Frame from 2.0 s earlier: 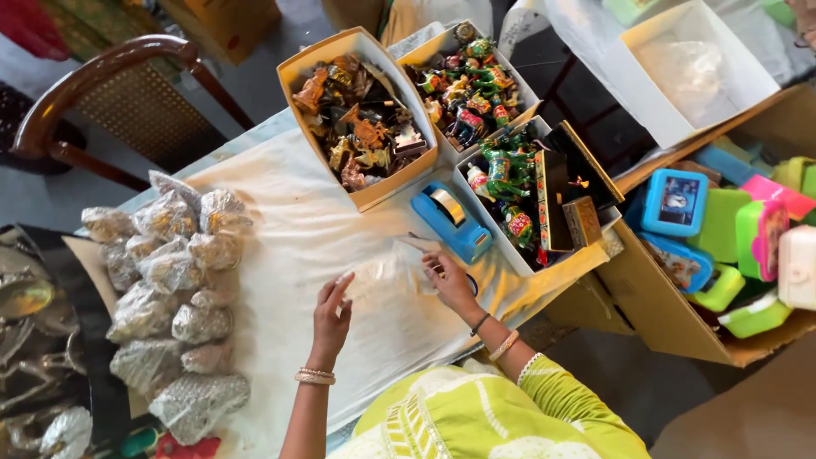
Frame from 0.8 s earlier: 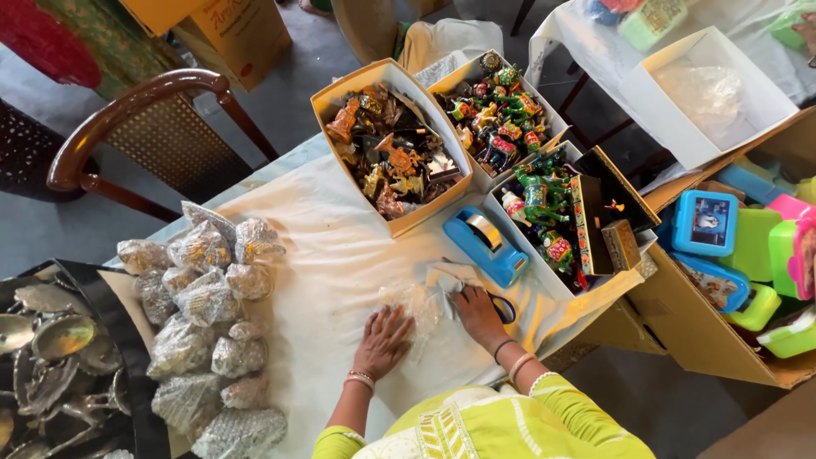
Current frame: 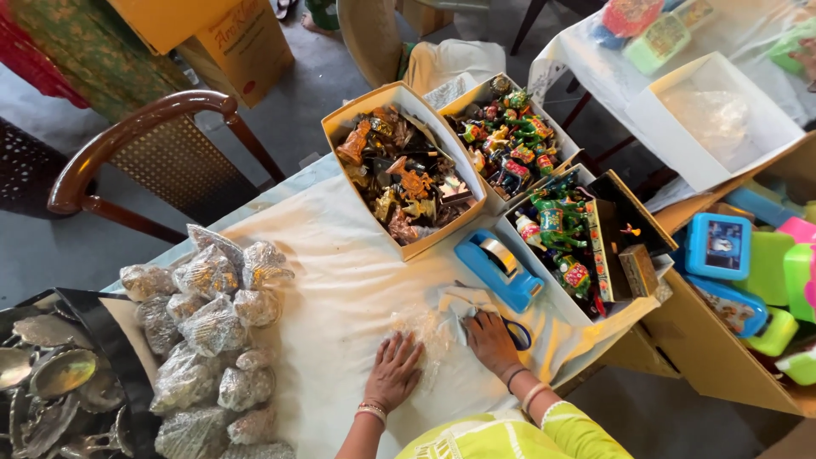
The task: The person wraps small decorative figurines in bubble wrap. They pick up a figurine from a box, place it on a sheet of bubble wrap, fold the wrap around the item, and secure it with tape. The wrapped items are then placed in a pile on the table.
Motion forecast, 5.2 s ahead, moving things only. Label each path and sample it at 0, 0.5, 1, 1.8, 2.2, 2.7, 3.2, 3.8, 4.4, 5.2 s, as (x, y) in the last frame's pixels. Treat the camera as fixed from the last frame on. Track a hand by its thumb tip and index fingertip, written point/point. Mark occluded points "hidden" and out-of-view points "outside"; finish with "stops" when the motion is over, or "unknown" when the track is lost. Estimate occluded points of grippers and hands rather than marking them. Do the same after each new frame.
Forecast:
large copper figurine: (403, 227) (403, 227) (406, 233) (424, 188) (447, 174) stops
right hand: (468, 331)/(467, 322) (452, 236)/(452, 230) (422, 227)/(423, 225) (438, 183)/(433, 174) (459, 181)/(462, 168) (457, 187)/(466, 172) (449, 183)/(458, 168) (391, 207)/(392, 201) (494, 195)/(506, 185) (509, 195)/(508, 195)

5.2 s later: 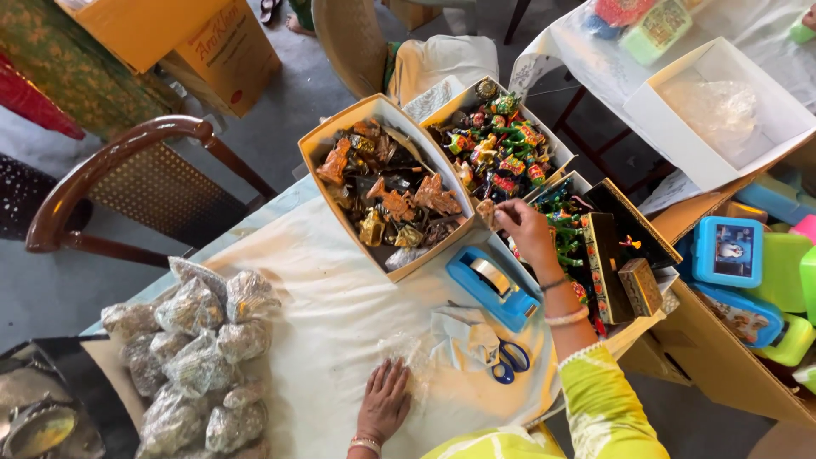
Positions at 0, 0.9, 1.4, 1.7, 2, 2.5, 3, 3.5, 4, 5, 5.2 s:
clear bubble wrap sheet: (407, 363) (375, 375) (370, 381) (372, 381) (380, 379) (375, 370) (375, 370) (375, 382) (368, 385) (365, 369) (363, 370)
small white wiping cloth: (464, 337) (464, 337) (464, 337) (464, 337) (444, 333) (366, 374) (398, 378) (452, 334) (466, 340) stops
small copper figurine: (486, 212) (385, 361) (381, 372) (383, 373) (386, 373) (383, 372) (380, 372) (382, 371) (384, 373) hidden hidden
left hand: (408, 395)/(405, 367) (386, 403)/(371, 375) (375, 407)/(361, 389) (370, 410)/(363, 393) (383, 390)/(373, 367) (368, 372)/(358, 363) (379, 383)/(371, 366) (370, 387)/(356, 371) (376, 415)/(376, 407) (385, 389)/(387, 369) (384, 390)/(387, 370)
right hand: (497, 212)/(496, 211) (396, 362)/(390, 351) (391, 371)/(379, 362) (399, 360)/(391, 350) (455, 338)/(449, 322) (388, 376)/(370, 372) (419, 380)/(399, 381) (436, 357)/(428, 346) (423, 424)/(391, 393) (389, 351)/(389, 341) (383, 350)/(377, 326)

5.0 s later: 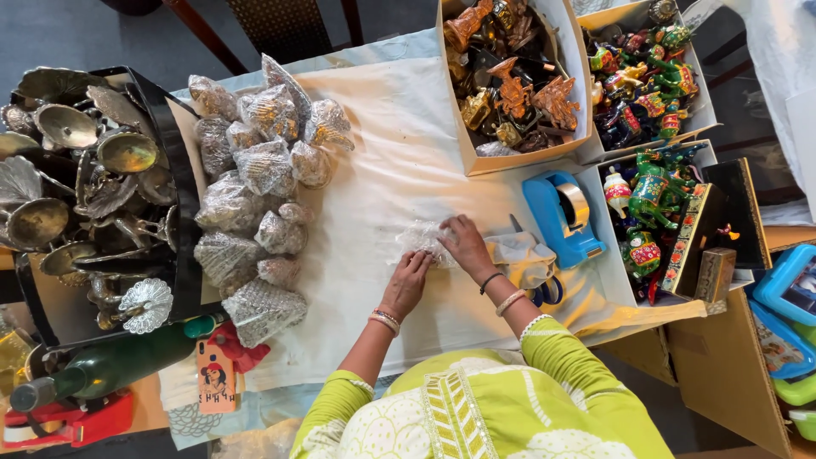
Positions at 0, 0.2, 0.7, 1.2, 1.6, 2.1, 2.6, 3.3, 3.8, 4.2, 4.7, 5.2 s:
clear bubble wrap sheet: (422, 242) (421, 242) (419, 252) (423, 251) (428, 256) (445, 260) (444, 256) (436, 267) (456, 260) (464, 269) (465, 284) (477, 301)
small copper figurine: hidden hidden hidden hidden hidden hidden hidden (423, 271) (436, 262) (443, 273) (444, 288) (452, 286)
left hand: (420, 272)/(429, 255) (420, 271)/(431, 255) (418, 271)/(427, 258) (417, 268)/(426, 257) (414, 262)/(414, 249) (419, 268)/(426, 262) (422, 271)/(436, 257) (420, 263)/(413, 254) (428, 263)/(429, 254) (435, 261)/(430, 256) (449, 275)/(436, 270) (455, 272)/(447, 270)
right hand: (437, 240)/(441, 232) (432, 237)/(436, 213) (432, 264)/(431, 257) (442, 246)/(435, 240) (438, 268)/(429, 261) (453, 274)/(459, 245) (441, 261)/(442, 249) (431, 267)/(434, 261) (443, 272)/(452, 253) (462, 264)/(451, 256) (455, 278)/(438, 277) (452, 292)/(438, 270)

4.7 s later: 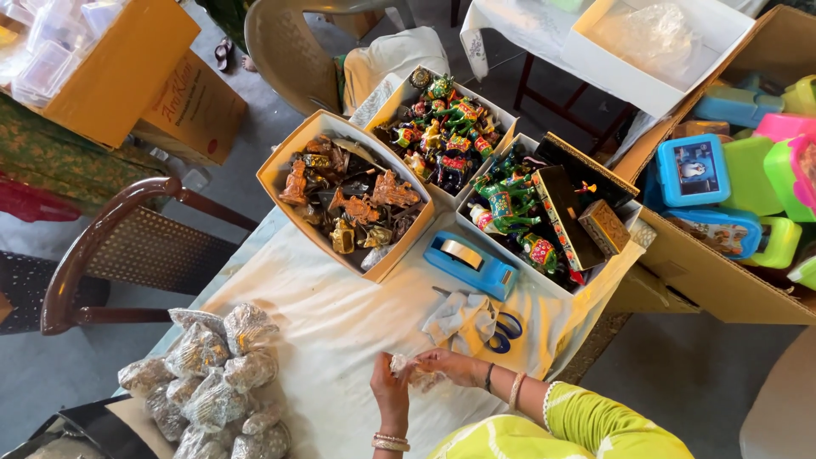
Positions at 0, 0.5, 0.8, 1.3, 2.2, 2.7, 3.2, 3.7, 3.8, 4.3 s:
clear bubble wrap sheet: (412, 370) (428, 379) (424, 358) (396, 364) (403, 372) (402, 369) (404, 366) (406, 368) (407, 371) (388, 363)
small copper figurine: (418, 374) (422, 368) (424, 360) (427, 347) hidden hidden hidden hidden hidden hidden
small white painted figurine: hidden hidden hidden (414, 161) (414, 161) (414, 161) (413, 154) (411, 141) (418, 173) (415, 338)
left hand: (412, 361)/(398, 364) (413, 356)/(405, 359) (406, 356)/(397, 349) (361, 360)/(357, 359) (384, 362)/(381, 354) (384, 362)/(380, 353) (388, 362)/(383, 353) (388, 364)/(383, 354) (388, 365)/(383, 355) (365, 352)/(361, 349)
right hand: (416, 362)/(406, 368) (419, 376)/(401, 363) (423, 345)/(409, 338) (425, 331)/(412, 336) (385, 223)/(386, 220) (429, 145)/(424, 144) (409, 151)/(410, 149) (420, 132)/(413, 130) (428, 166)/(418, 163) (417, 329)/(413, 328)

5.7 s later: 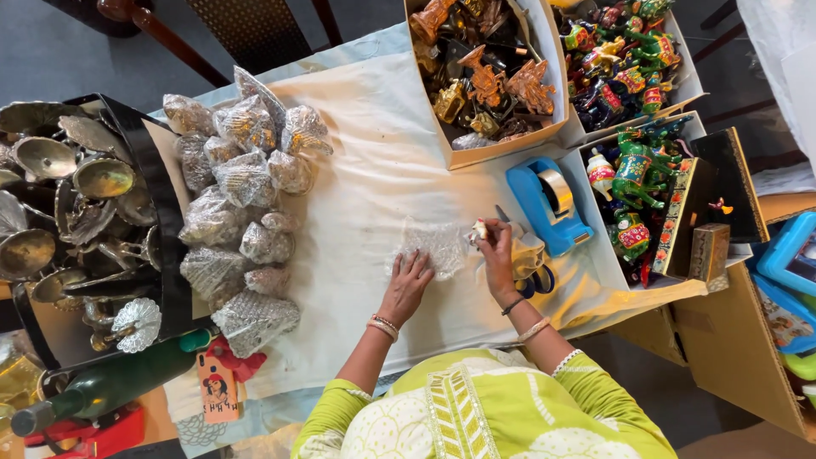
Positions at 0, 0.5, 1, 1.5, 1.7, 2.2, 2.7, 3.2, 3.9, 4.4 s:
clear bubble wrap sheet: (431, 249) (425, 249) (420, 248) (419, 244) (419, 240) (431, 239) (430, 240) (425, 245) (427, 258) (443, 264)
small white painted figurine: (479, 232) (429, 252) (423, 253) (423, 253) (423, 252) hidden hidden hidden hidden hidden
left hand: (420, 281)/(429, 272) (407, 287)/(414, 274) (409, 278)/(412, 270) (417, 266)/(415, 244) (415, 262)/(414, 255) (425, 248)/(419, 235) (422, 244)/(416, 242) (434, 270)/(435, 251) (433, 271)/(425, 246) (434, 270)/(433, 253)
right hand: (478, 238)/(487, 222) (434, 263)/(422, 252) (426, 271)/(426, 249) (429, 258)/(432, 252) (429, 259)/(432, 254) (436, 256)/(439, 250) (431, 255)/(442, 250) (438, 242)/(437, 221) (441, 263)/(434, 257) (449, 284)/(448, 257)

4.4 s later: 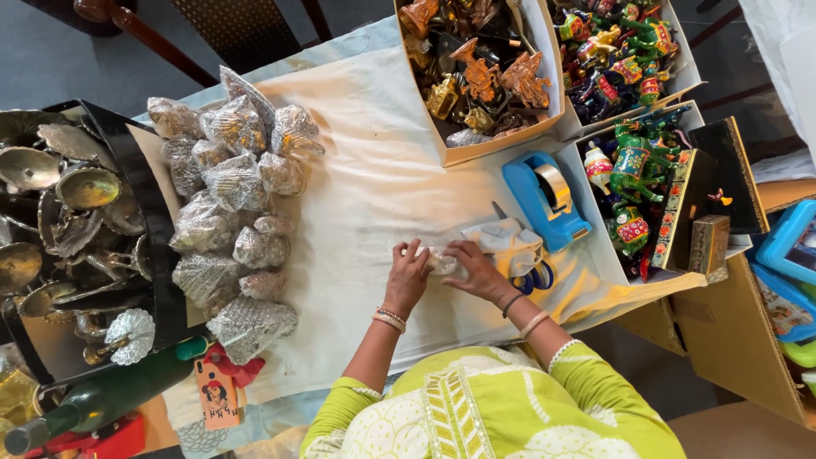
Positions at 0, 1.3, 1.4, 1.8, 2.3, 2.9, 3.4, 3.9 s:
clear bubble wrap sheet: (439, 260) (426, 255) (426, 253) (428, 248) (425, 255) (412, 256) (420, 248) (417, 246)
left hand: (429, 266)/(429, 249) (424, 265)/(425, 251) (427, 266)/(427, 250) (430, 267)/(429, 256) (429, 267)/(428, 258) (406, 258)/(396, 244) (425, 260)/(424, 253) (428, 278)/(425, 253)
right hand: (445, 281)/(444, 254) (428, 258)/(423, 244) (424, 253)/(426, 240) (429, 239)/(426, 231) (430, 257)/(429, 251) (421, 255)/(421, 244) (423, 251)/(422, 240) (424, 246)/(425, 242)

